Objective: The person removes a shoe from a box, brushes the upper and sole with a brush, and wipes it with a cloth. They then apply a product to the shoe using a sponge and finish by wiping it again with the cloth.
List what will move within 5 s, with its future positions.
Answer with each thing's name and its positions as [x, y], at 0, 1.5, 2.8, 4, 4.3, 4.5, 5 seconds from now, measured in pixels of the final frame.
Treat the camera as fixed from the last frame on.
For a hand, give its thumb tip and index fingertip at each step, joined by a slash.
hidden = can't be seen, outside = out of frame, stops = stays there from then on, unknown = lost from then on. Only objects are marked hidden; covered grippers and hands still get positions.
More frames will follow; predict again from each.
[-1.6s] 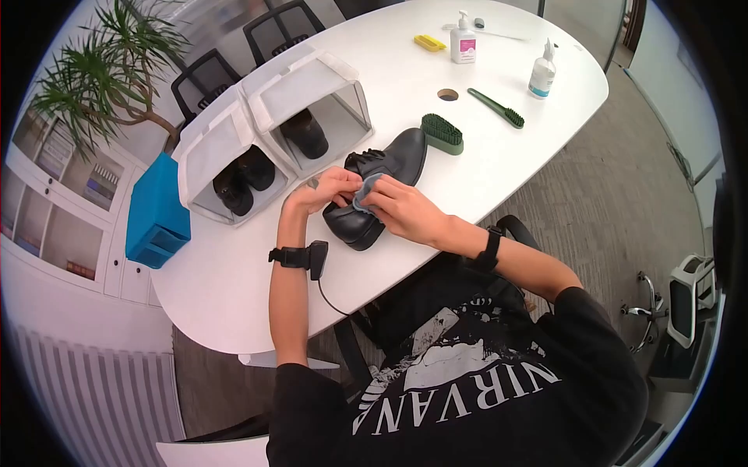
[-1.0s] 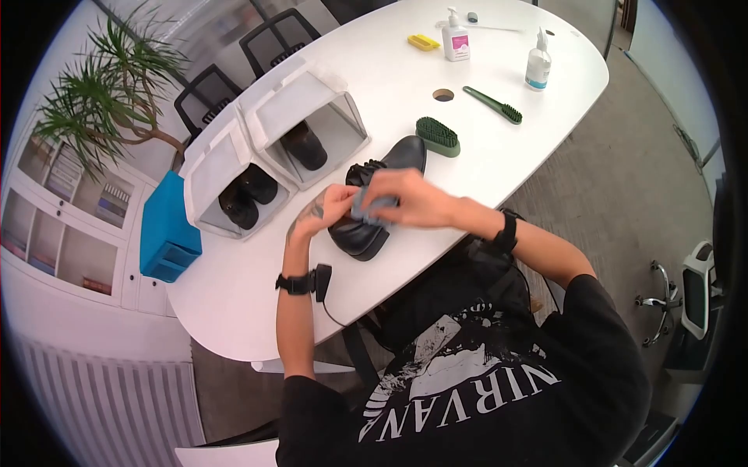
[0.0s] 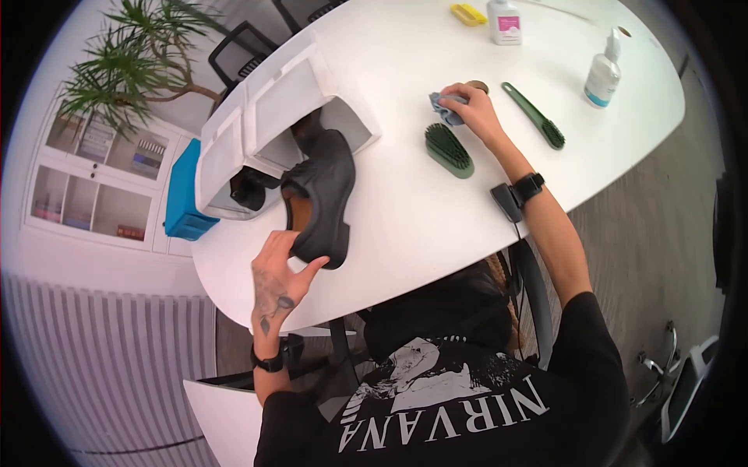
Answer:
black leather shoe: [320, 196] [339, 121] stops
black leather shoe: [306, 126] [317, 132] [339, 227] [358, 208] [354, 211] [348, 214] [349, 215]
green oval shoe brush: [449, 151] [449, 151] [449, 151] [428, 179] [423, 194] [428, 201] [350, 188]
left hand: [324, 260]/[304, 238] [323, 141]/[303, 124] [311, 300]/[299, 282] [316, 212]/[324, 195] [311, 212]/[308, 201] [311, 206]/[310, 201] [310, 214]/[303, 205]
right hand: [443, 100]/[443, 96] [450, 99]/[454, 91] [440, 107]/[460, 124] [431, 201]/[425, 149] [420, 214]/[424, 164] [426, 208]/[424, 168] [349, 199]/[336, 159]

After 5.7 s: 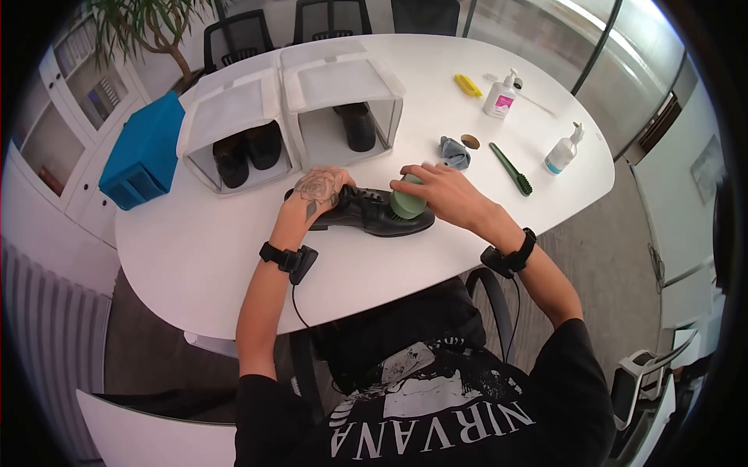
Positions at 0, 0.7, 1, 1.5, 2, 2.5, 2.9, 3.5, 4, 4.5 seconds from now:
black leather shoe: [367, 211] [364, 211] [362, 213] [364, 212] [373, 209] [380, 207] [377, 217] [376, 217] [384, 213] [378, 213]
green oval shoe brush: [408, 197] [390, 182] [407, 207] [414, 206] [424, 211] [412, 198] [357, 174] [356, 173] [367, 170] [384, 189]
left hand: [329, 189]/[329, 190] [333, 197]/[334, 186] [335, 189]/[343, 183] [333, 190]/[341, 187] [356, 190]/[369, 177] [361, 197]/[373, 171] [344, 195]/[344, 165] [342, 196]/[345, 167] [342, 197]/[348, 159] [343, 193]/[351, 164]
right hand: [436, 202]/[397, 186] [387, 193]/[380, 168] [406, 223]/[396, 194] [413, 220]/[401, 190] [422, 226]/[409, 192] [411, 215]/[395, 181] [359, 191]/[343, 161] [358, 190]/[342, 161] [368, 184]/[350, 160] [392, 209]/[370, 182]

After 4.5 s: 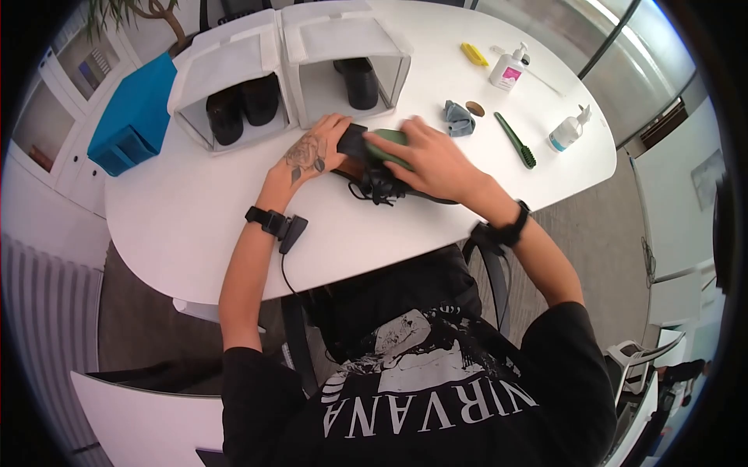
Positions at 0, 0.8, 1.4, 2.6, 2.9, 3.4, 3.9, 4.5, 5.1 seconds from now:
black leather shoe: [376, 173] [388, 158] [384, 159] [384, 168] [393, 166] [392, 162] [392, 164] [400, 149] [389, 152]
green oval shoe brush: [386, 146] [438, 161] [437, 145] [404, 113] [430, 130] [436, 127] [433, 142] [434, 154] [439, 155]
left hand: [340, 151]/[350, 121] [341, 141]/[343, 123] [346, 149]/[348, 142] [344, 163]/[352, 148] [365, 158]/[362, 156] [353, 163]/[351, 159] [359, 153]/[357, 150] [386, 125]/[371, 124] [388, 171]/[365, 167]
right hand: [393, 167]/[371, 137] [437, 181]/[425, 149] [431, 156]/[428, 130] [398, 123]/[394, 101] [426, 142]/[422, 118] [432, 139]/[431, 113] [428, 155]/[420, 131] [430, 165]/[428, 140] [435, 167]/[431, 134]

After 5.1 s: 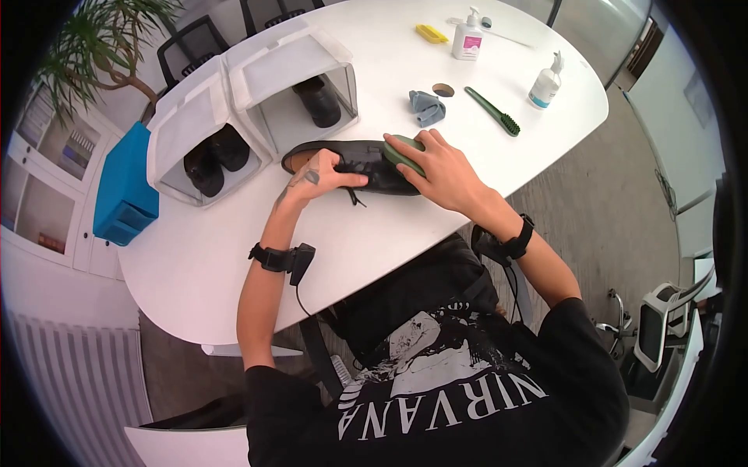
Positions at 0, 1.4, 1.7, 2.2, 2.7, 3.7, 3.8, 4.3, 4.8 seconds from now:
black leather shoe: [360, 163] [343, 178] [344, 182] [359, 177] stops
green oval shoe brush: [404, 154] [369, 164] [321, 151] [403, 141] [399, 148] [368, 126] [381, 133] [386, 150] [393, 155]
left hand: [363, 182]/[342, 183] [358, 199]/[365, 177] [360, 199]/[364, 176] [354, 163]/[370, 159] [338, 138]/[364, 145] [354, 151]/[368, 150] [352, 152]/[366, 148] [349, 156]/[363, 150] [353, 158]/[367, 151]
right hand: [403, 168]/[391, 136] [378, 182]/[346, 158] [331, 169]/[302, 146] [405, 155]/[386, 126] [395, 160]/[386, 131] [366, 132]/[363, 109] [375, 143]/[371, 117] [379, 158]/[375, 130] [390, 169]/[383, 139]

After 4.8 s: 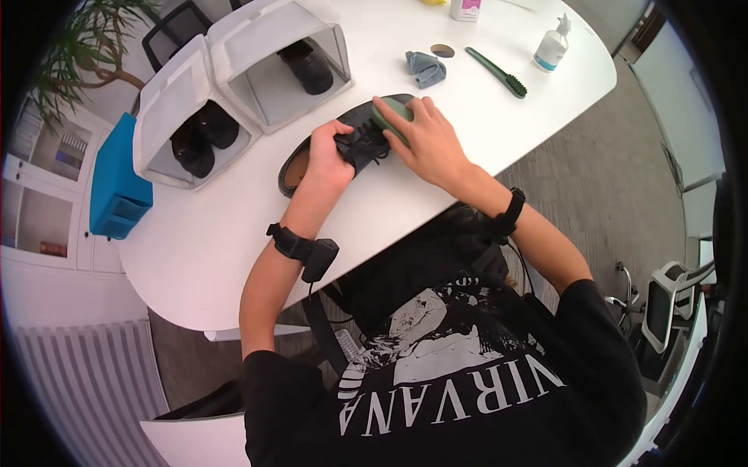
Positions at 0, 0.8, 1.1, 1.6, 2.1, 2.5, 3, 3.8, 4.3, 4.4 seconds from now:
green oval shoe brush: [392, 118] [399, 97] [374, 85] [362, 89] [372, 88] [393, 101] [407, 93] [399, 119] [392, 119] [375, 102]
right hand: [389, 134]/[379, 102] [396, 113]/[387, 80] [372, 96]/[367, 70] [361, 96]/[355, 71] [370, 97]/[364, 71] [389, 111]/[380, 83] [406, 103]/[400, 74] [394, 133]/[386, 100] [384, 129]/[376, 98] [372, 111]/[364, 83]

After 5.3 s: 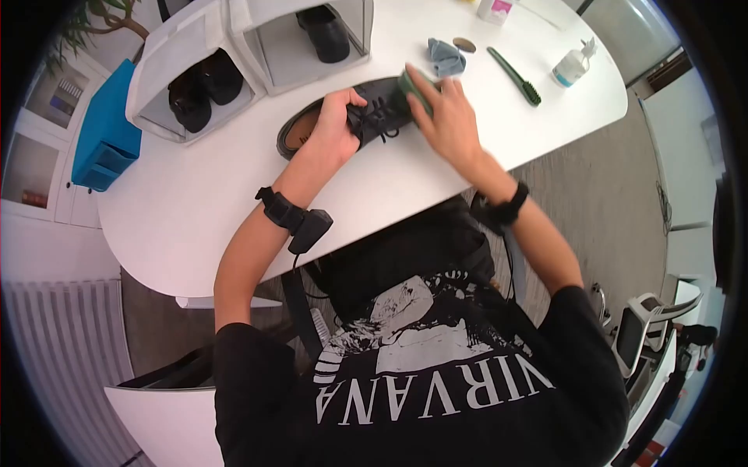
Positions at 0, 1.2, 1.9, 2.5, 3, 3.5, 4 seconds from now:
black leather shoe: [360, 114] [357, 112] [354, 139] [356, 139] [361, 119] [350, 128] [351, 118]
green oval shoe brush: [416, 92] [384, 62] [314, 100] [294, 112] [417, 103] [341, 101] [393, 112]
left hand: [358, 99]/[367, 96] [359, 94]/[368, 88] [366, 156]/[377, 145] [371, 159]/[376, 143] [368, 159]/[373, 152] [365, 161]/[380, 138] [366, 156]/[373, 151]
right hand: [411, 99]/[409, 68] [380, 70]/[377, 43] [323, 119]/[288, 97] [304, 130]/[268, 116] [423, 121]/[387, 93] [349, 119]/[311, 98] [400, 135]/[365, 105]

